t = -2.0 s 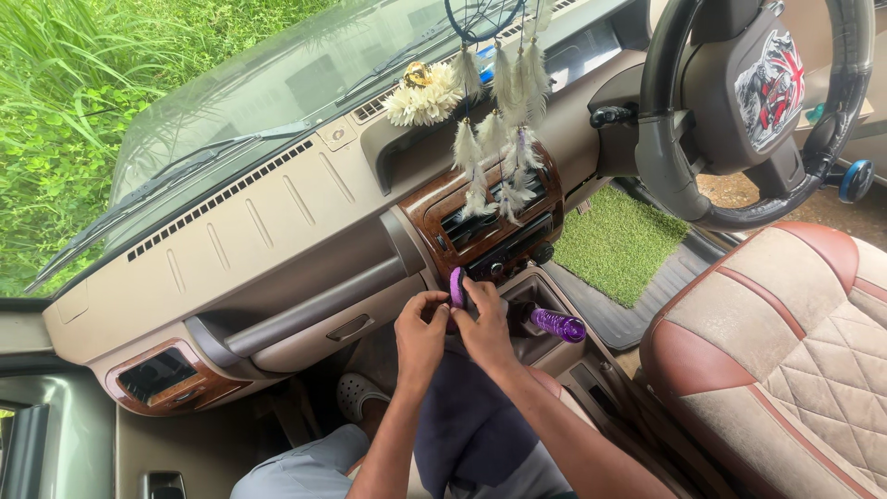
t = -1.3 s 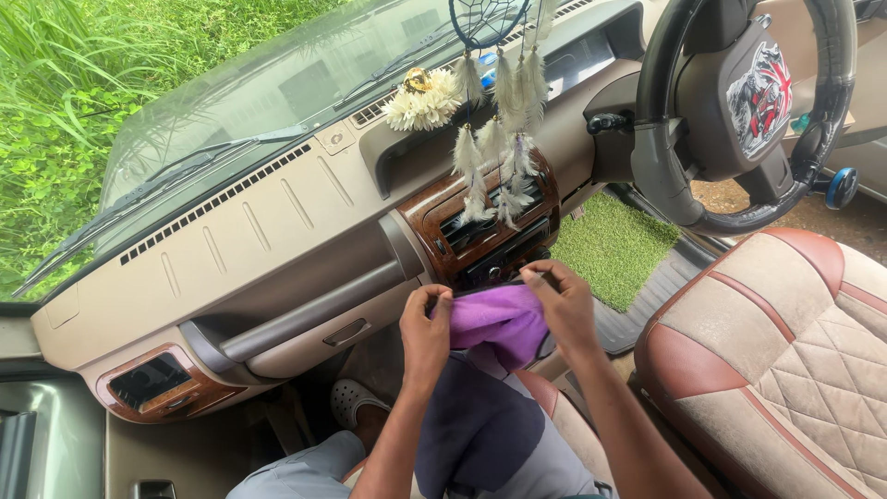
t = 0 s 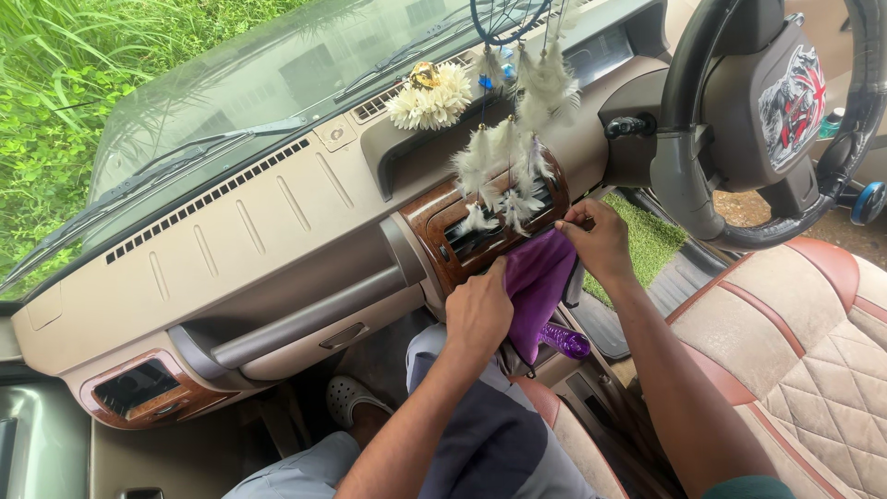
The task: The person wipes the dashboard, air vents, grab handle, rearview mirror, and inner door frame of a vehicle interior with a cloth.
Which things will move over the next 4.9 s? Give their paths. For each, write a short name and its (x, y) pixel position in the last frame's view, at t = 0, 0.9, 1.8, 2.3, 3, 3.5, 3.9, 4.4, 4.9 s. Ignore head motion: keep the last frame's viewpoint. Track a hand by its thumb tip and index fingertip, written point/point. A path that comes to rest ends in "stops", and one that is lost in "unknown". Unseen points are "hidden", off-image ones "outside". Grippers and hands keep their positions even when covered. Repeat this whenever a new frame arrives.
purple and grey microfiber cloth: (536, 284) (589, 262) (540, 293) (532, 284) (529, 280) (527, 282) (530, 281) (527, 285) (528, 300)
left hand: (494, 287)/(500, 257) (564, 268)/(568, 230) (482, 285)/(479, 286) (482, 293)/(477, 275) (469, 310)/(468, 282) (470, 308)/(470, 288) (472, 307)/(472, 291) (472, 309)/(470, 311) (477, 313)/(471, 318)
right hand: (560, 226)/(571, 221) (606, 242)/(615, 220) (569, 253)/(567, 241) (560, 229)/(568, 223) (563, 224)/(571, 223) (565, 223)/(577, 222) (567, 223)/(579, 224) (565, 228)/(577, 227) (572, 252)/(575, 247)

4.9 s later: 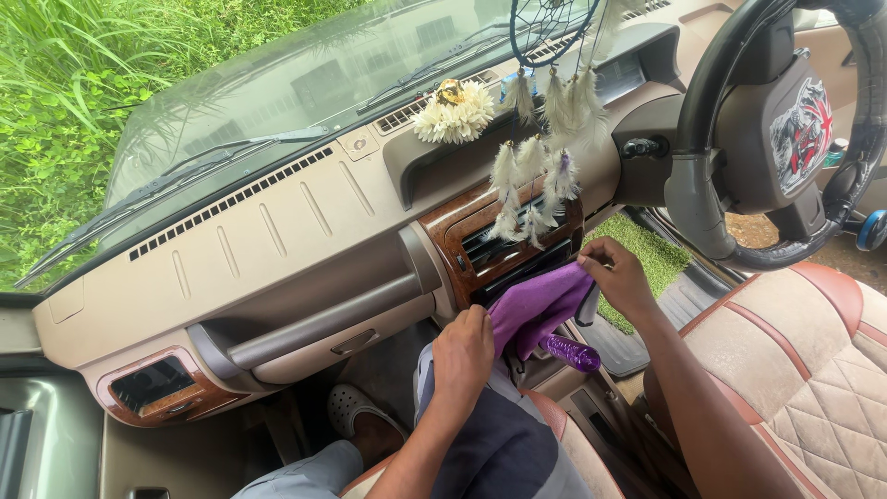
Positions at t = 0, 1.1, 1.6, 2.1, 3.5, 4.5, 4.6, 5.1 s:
purple and grey microfiber cloth: (538, 306) (534, 303) (532, 302) (521, 306) (455, 339) (533, 386) (538, 393) (518, 397)
left hand: (488, 317)/(482, 322) (478, 314)/(478, 313) (476, 312)/(477, 312) (468, 316)/(470, 315) (409, 354)/(413, 361) (511, 345)/(508, 338) (517, 352)/(515, 346) (489, 357)/(499, 352)
right hand: (582, 261)/(584, 257) (583, 250)/(588, 246) (582, 252)/(588, 248) (564, 266)/(569, 257) (492, 321)/(497, 307) (527, 349)/(516, 356) (536, 345)/(523, 358) (508, 354)/(505, 349)

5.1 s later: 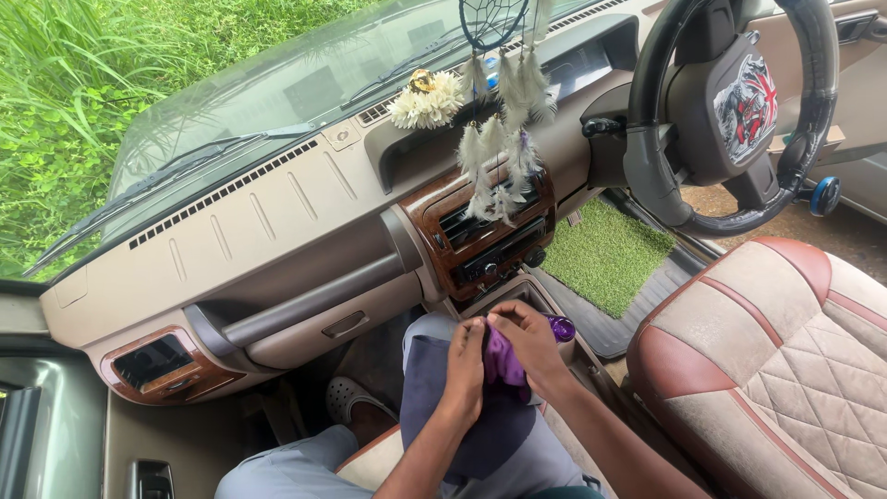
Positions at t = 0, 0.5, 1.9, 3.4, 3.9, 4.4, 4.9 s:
purple and grey microfiber cloth: (503, 358) (472, 331) (548, 285) (493, 301) (457, 344) (494, 287) (471, 314)
left hand: (476, 323)/(486, 319) (452, 308)/(460, 304) (549, 288)/(532, 264) (476, 299)/(469, 287) (438, 320)/(432, 309) (473, 322)/(464, 303) (447, 339)/(443, 317)
right hand: (493, 317)/(490, 313) (465, 289)/(466, 283) (564, 223)/(565, 217) (521, 252)/(522, 251) (459, 304)/(459, 301) (503, 295)/(523, 281) (476, 313)/(470, 309)

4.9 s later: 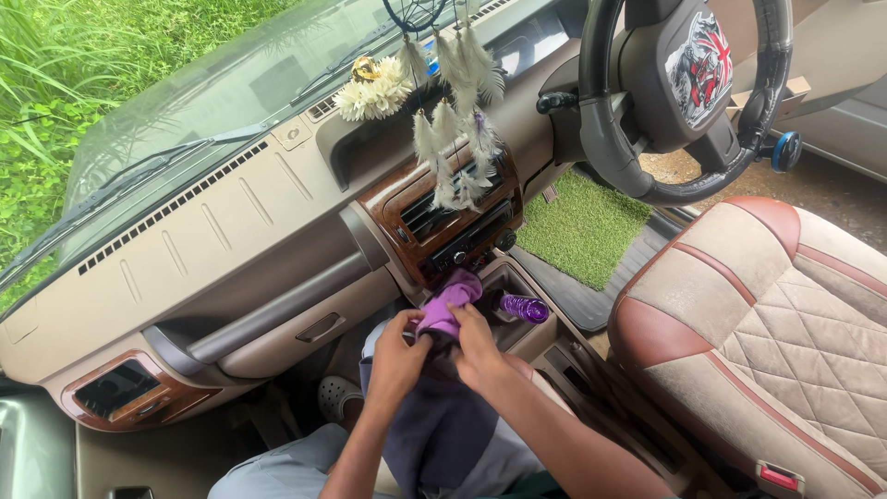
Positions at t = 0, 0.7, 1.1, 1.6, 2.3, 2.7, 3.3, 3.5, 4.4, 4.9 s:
purple and grey microfiber cloth: (448, 306) (515, 291) (524, 326) (534, 303) (608, 275) (541, 182) (528, 66) (567, 32) (510, 83) (508, 178)
dark blue cloth: (441, 427) (441, 427) (441, 427) (441, 427) (486, 318) (486, 245) (504, 186) (515, 178) (484, 105) (405, 227)
left hand: (425, 335)/(419, 313) (429, 308)/(443, 293) (428, 310)/(439, 305) (500, 375)/(503, 349) (474, 306)/(470, 296) (501, 162)/(495, 142) (526, 103)/(524, 78) (525, 103)/(534, 72) (442, 87)/(452, 79) (387, 188)/(403, 176)
right hand: (453, 305)/(447, 301) (553, 299)/(545, 238) (552, 325)/(536, 312) (566, 329)/(552, 314) (582, 324)/(577, 291) (532, 219)/(529, 189) (498, 129)/(499, 111) (527, 66)/(537, 52) (523, 100)/(513, 90) (501, 170)/(503, 167)

